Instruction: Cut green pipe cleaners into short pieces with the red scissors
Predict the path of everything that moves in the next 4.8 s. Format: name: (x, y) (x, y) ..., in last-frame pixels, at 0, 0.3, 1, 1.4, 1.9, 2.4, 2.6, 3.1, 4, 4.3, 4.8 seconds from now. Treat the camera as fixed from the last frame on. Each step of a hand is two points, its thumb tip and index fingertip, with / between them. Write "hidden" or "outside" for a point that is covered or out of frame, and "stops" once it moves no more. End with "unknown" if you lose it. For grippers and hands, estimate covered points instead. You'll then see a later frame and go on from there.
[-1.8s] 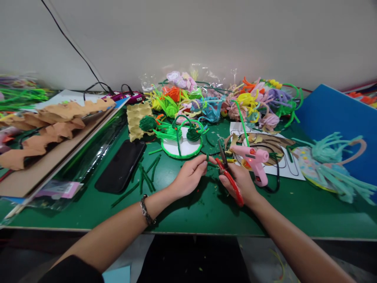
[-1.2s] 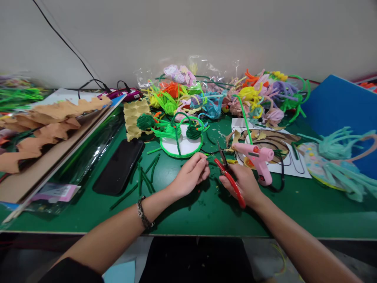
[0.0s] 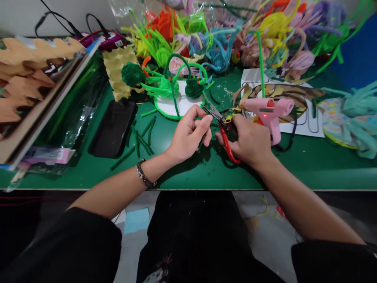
short dark green pipe cleaner: (206, 112) (205, 111) (203, 110) (203, 109) (201, 110) (199, 111) (198, 111) (197, 109) (196, 109) (192, 104) (188, 104)
left hand: (215, 115)/(204, 123) (214, 116)/(204, 124) (215, 115)/(211, 120) (213, 113)/(208, 120) (212, 112)/(205, 118) (214, 116)/(204, 119) (211, 116)/(205, 117) (201, 113)/(205, 113) (199, 109)/(205, 108) (199, 106)/(204, 106) (192, 103)/(199, 104)
right hand: (215, 131)/(228, 128) (214, 131)/(227, 128) (212, 131)/(224, 132) (215, 129)/(223, 130) (213, 128)/(222, 128) (215, 128)/(220, 128) (215, 128)/(221, 128) (217, 128)/(224, 131) (219, 131)/(221, 133) (221, 131)/(224, 135) (219, 134)/(223, 137)

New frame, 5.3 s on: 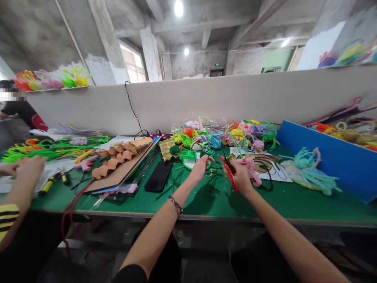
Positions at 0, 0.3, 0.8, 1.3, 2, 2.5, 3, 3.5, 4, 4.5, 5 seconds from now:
red-handled scissors: (229, 167) (228, 159) (232, 165) (225, 167) (223, 168) (226, 169) (230, 169) (227, 164) (218, 174) stops
short dark green pipe cleaner: (208, 161) (216, 164) (226, 185) (216, 175) (214, 175) (215, 177) (214, 188) (210, 174) stops
left hand: (206, 155)/(212, 165) (215, 165)/(216, 173) (225, 185)/(226, 194) (218, 172)/(219, 182) (214, 175)/(211, 184) (217, 174)/(217, 184) (217, 181)/(222, 189) (213, 176)/(215, 181) (211, 169)/(212, 177) (213, 173)/(215, 181) (212, 174)/(215, 178)
right hand: (221, 167)/(228, 172) (218, 162)/(218, 166) (222, 170)/(222, 171) (218, 169)/(217, 175) (215, 172)/(216, 175) (216, 171)/(216, 174) (219, 174)/(218, 176) (223, 165)/(220, 170) (214, 177)/(220, 178) (217, 174)/(223, 177) (217, 175)/(223, 177)

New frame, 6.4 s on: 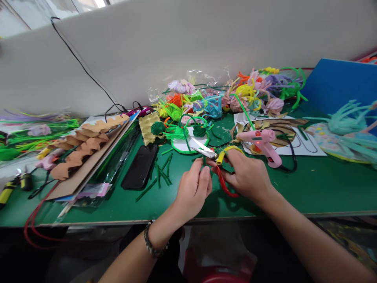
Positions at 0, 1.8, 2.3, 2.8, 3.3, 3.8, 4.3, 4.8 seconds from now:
red-handled scissors: (218, 160) (226, 152) (220, 149) (220, 152) (241, 146) (229, 158) (235, 148) (246, 149)
short dark green pipe cleaner: (204, 160) (183, 166) stops
right hand: (214, 166)/(224, 162) (226, 159)/(226, 156) (227, 159)/(225, 156) (229, 158)/(225, 158) (225, 154)/(229, 155) (217, 161)/(225, 161) (216, 160)/(228, 160) (221, 160)/(235, 161)

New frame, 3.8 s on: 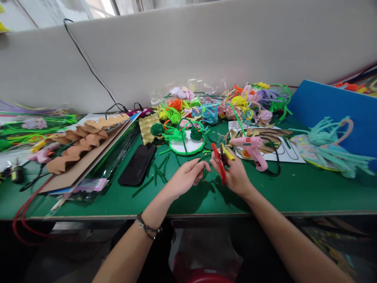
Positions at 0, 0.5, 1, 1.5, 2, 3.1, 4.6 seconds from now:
red-handled scissors: (221, 159) (227, 150) (236, 151) (236, 149) (237, 146) (213, 163) (214, 167)
short dark green pipe cleaner: (207, 167) (209, 161) (213, 167) (213, 165) (207, 158) (202, 158) (200, 157)
left hand: (208, 162)/(208, 173) (214, 164)/(210, 174) (215, 170)/(216, 180) (215, 168)/(214, 180) (211, 162)/(210, 173) (207, 163)/(206, 175) (207, 161)/(201, 173)
right hand: (211, 161)/(218, 162) (210, 159)/(221, 160) (214, 159)/(226, 161) (214, 163)/(226, 161) (222, 150)/(228, 155) (212, 167)/(217, 168) (205, 172)/(215, 168)

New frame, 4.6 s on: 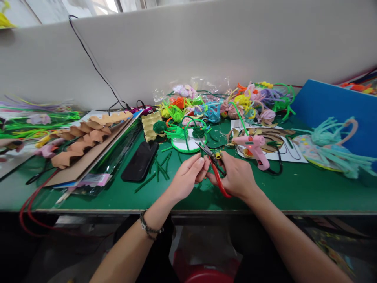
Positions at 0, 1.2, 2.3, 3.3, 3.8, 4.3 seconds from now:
short dark green pipe cleaner: (203, 153) (201, 152) (202, 151) (200, 151) (201, 149) (197, 147)
left hand: (210, 158)/(204, 169) (208, 157)/(205, 170) (207, 157)/(206, 170) (207, 157)/(204, 169) (205, 157)/(206, 170) (199, 149)/(201, 158)

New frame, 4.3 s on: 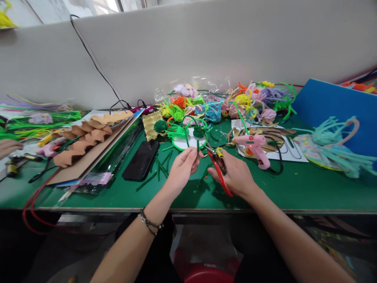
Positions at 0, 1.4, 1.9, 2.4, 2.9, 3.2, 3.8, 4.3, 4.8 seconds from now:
red-handled scissors: (217, 162) (325, 141) (271, 146) (273, 144) (287, 143) (283, 144) (280, 145) (256, 128) (248, 134)
pink hot glue gun: (254, 145) (254, 145) (255, 143) (259, 139) (271, 135) (267, 136) (266, 138) (246, 123) (240, 128)
left hand: (200, 148)/(202, 157) (225, 136)/(225, 135) (228, 138)/(226, 137) (226, 135)/(220, 137) (225, 133)/(220, 137) (224, 137)/(219, 140) (229, 147)/(226, 141) (233, 147)/(229, 143) (234, 148)/(230, 144)
right hand: (206, 167)/(215, 163) (314, 142)/(290, 150) (255, 149)/(270, 150) (269, 147)/(274, 151) (277, 142)/(285, 148) (272, 143)/(284, 150) (275, 147)/(281, 149) (253, 128)/(258, 129) (246, 135)/(253, 135)

